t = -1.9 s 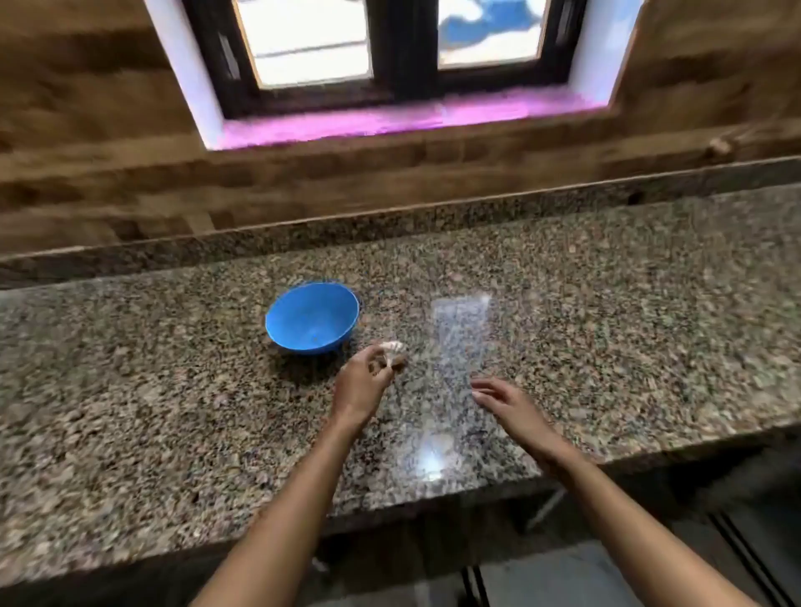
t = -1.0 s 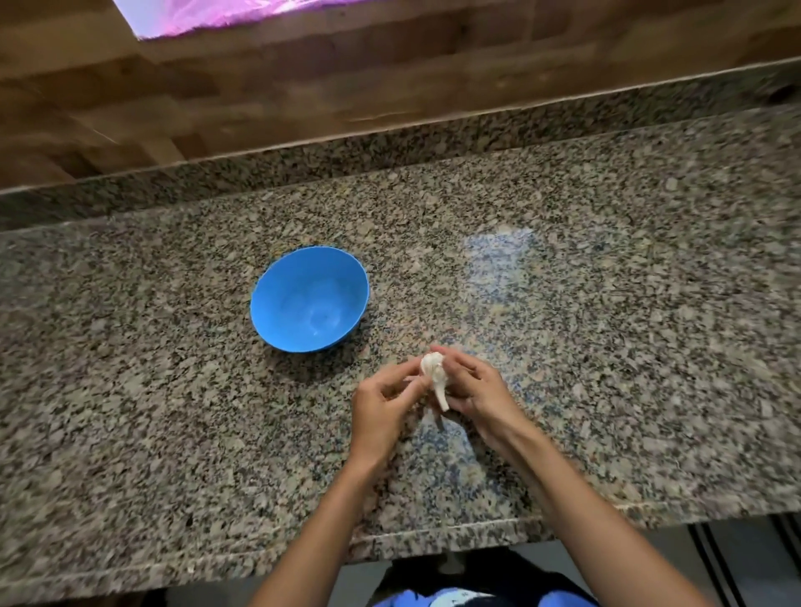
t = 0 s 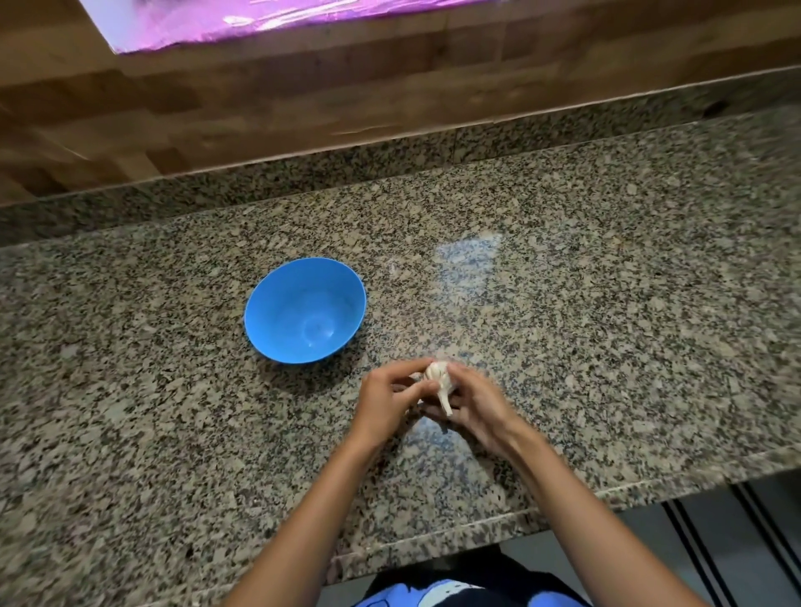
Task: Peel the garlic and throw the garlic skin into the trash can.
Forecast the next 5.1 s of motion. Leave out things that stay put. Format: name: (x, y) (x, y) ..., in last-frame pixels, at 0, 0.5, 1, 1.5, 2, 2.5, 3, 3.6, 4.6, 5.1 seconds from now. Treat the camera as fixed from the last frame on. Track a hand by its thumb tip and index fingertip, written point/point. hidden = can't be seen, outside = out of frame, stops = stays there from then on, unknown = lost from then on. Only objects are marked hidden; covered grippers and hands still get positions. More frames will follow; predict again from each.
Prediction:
white garlic bulb: (439, 377) (444, 382) (446, 380) (447, 382) (444, 387) (443, 388) (443, 389) (442, 391) (466, 371) (477, 372)
left hand: (440, 386)/(438, 358) (441, 384)/(442, 370) (440, 377)/(435, 378) (451, 397)/(440, 365) (444, 399)/(439, 374) (448, 393)/(441, 372) (451, 401)/(447, 377) (434, 384)/(438, 377) (441, 365)/(441, 360) (463, 369)/(462, 361)
right hand: (444, 366)/(424, 368) (451, 369)/(426, 378) (442, 369)/(431, 382) (444, 378)/(435, 374) (444, 381)/(437, 363) (439, 383)/(435, 366) (443, 383)/(436, 367) (442, 381)/(434, 367) (464, 362)/(455, 353) (475, 365)/(463, 358)

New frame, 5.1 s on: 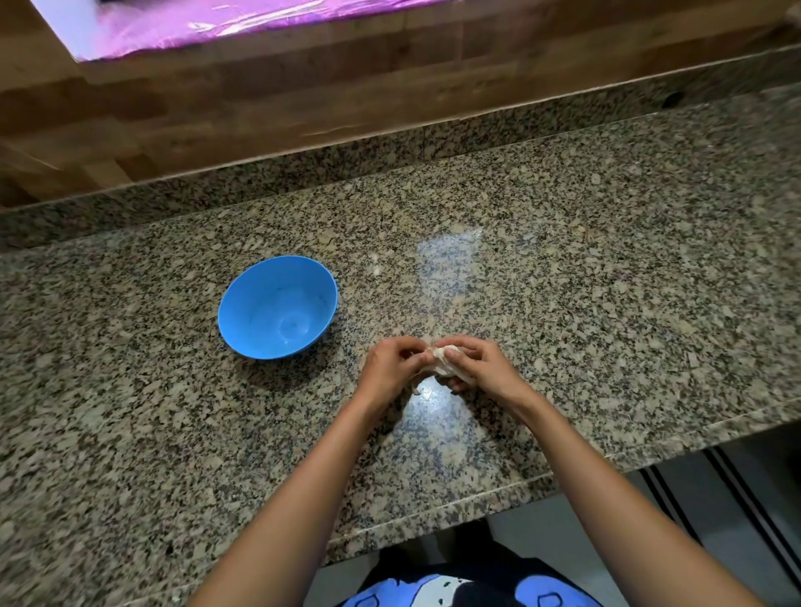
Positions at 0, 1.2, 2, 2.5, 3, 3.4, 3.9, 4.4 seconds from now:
white garlic bulb: (447, 359) (475, 363) (501, 353) stops
garlic clove: hidden (356, 368) (371, 389) hidden hidden hidden hidden hidden
left hand: (434, 358)/(433, 350) (370, 363)/(366, 359) (381, 388)/(376, 381) (390, 397)/(390, 396) (398, 388)/(402, 375) (398, 389)/(396, 385) (391, 400)/(389, 393) (386, 395)/(384, 396)
right hand: (444, 353)/(434, 346) (413, 402)/(423, 355) (394, 415)/(408, 370) stops

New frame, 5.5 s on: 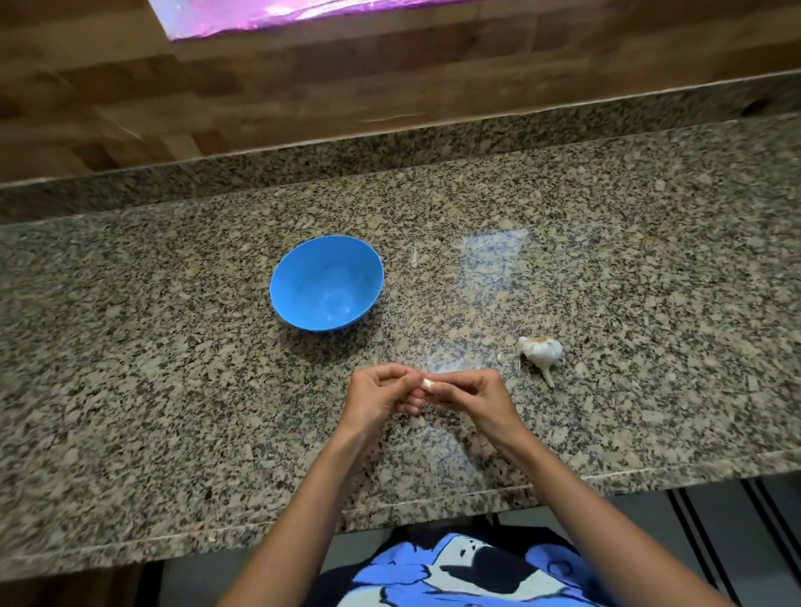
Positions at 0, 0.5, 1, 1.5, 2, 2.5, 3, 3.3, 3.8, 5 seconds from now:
garlic clove: (427, 384) (427, 375) (414, 364) (422, 378) (418, 370) (420, 369) (420, 371) (423, 380) (432, 383) (433, 377)
papery garlic skin pieces: hidden hidden (446, 376) (441, 388) (436, 401) stops
left hand: (419, 380)/(422, 379) (436, 385)/(430, 361) (406, 370)/(417, 357) (420, 382)/(415, 363) (424, 379)/(417, 359) (423, 378)/(417, 357) (420, 378)/(418, 360) (421, 389)/(420, 363) (430, 391)/(430, 369) (431, 375)/(420, 396)
right hand: (430, 390)/(424, 376) (434, 375)/(430, 367) (449, 369)/(443, 370) (427, 381)/(422, 365) (422, 376)/(419, 367) (424, 370)/(423, 365) (425, 373)/(421, 371) (429, 380)/(424, 379) (432, 378)/(428, 380) (435, 384)/(436, 401)

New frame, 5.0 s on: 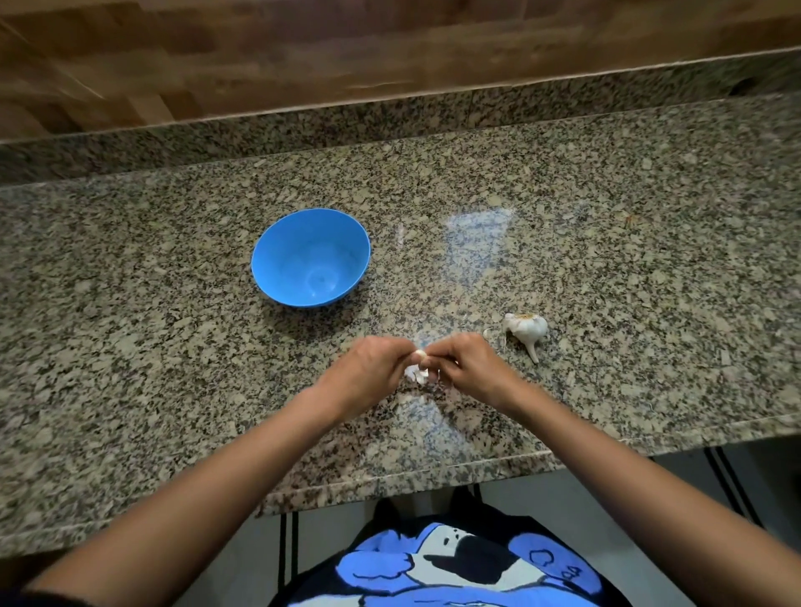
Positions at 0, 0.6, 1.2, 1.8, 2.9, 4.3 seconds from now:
left hand: (417, 351)/(406, 372) (417, 348)/(416, 368) (415, 346)/(421, 362) (424, 358)/(420, 344) (419, 361)/(420, 346) (422, 354)/(419, 373)
right hand: (422, 360)/(423, 377) (423, 351)/(428, 372) (429, 343)/(428, 361) (428, 350)/(424, 339) (428, 356)/(420, 334) (434, 361)/(428, 366)

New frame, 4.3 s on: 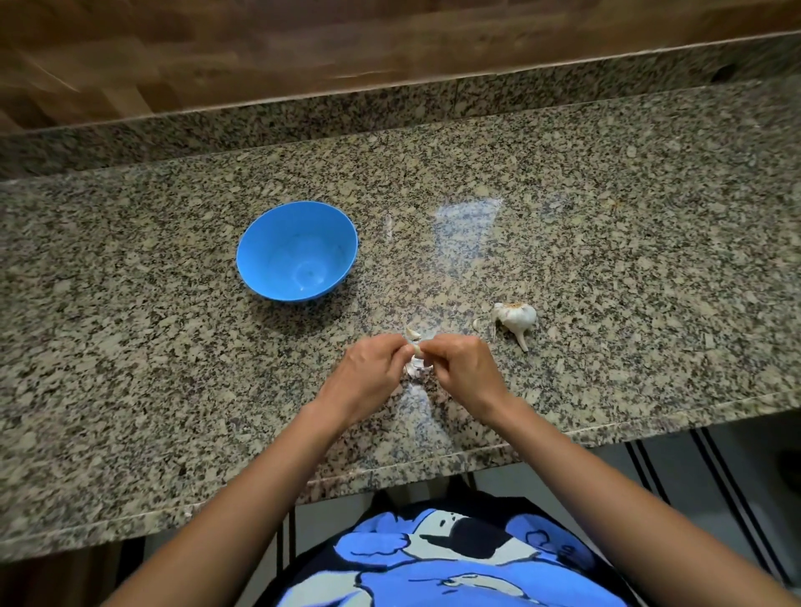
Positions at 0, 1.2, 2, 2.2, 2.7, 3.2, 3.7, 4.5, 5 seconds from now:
garlic clove: (417, 348) (415, 339) (324, 343) stops
papery garlic skin pieces: (417, 369) (417, 369) (417, 369) (417, 369) (397, 394) (376, 420) (354, 449) hidden hidden
left hand: (412, 345)/(409, 364) (406, 343)/(418, 342) (324, 351)/(315, 336) (329, 345)/(311, 322) (453, 391)/(458, 362) (349, 411)/(367, 396) (357, 442)/(356, 421) outside outside
right hand: (424, 352)/(418, 357) (428, 341)/(419, 354) (454, 355)/(451, 338) (459, 356)/(458, 333) (490, 355)/(486, 337) (455, 368)/(451, 350) (377, 418)/(364, 407) outside outside

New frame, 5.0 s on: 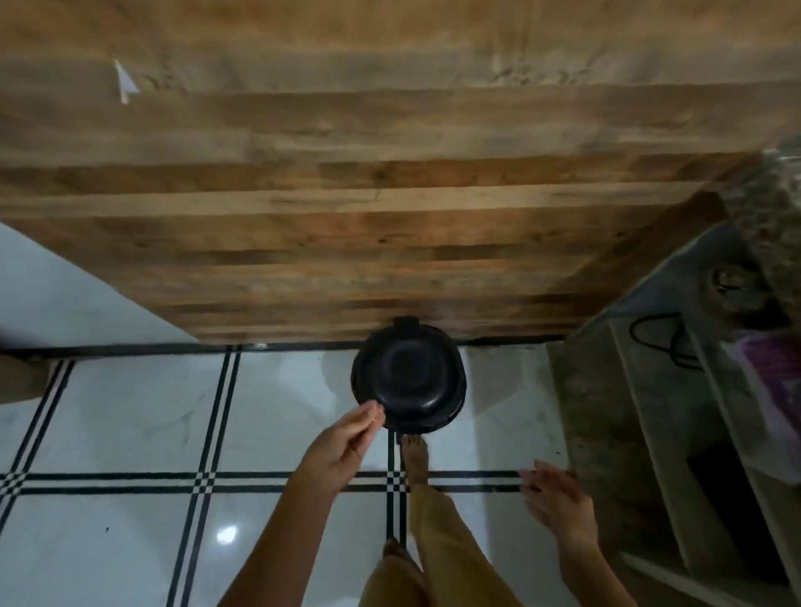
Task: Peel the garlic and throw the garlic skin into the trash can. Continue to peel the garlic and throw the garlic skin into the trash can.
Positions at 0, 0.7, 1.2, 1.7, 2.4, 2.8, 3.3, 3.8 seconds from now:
left hand: (374, 416)/(380, 409) (377, 394)/(372, 385) (427, 392)/(438, 384) outside outside unknown
right hand: (536, 485)/(530, 467) (444, 419)/(437, 421) (458, 390)/(444, 386) outside unknown

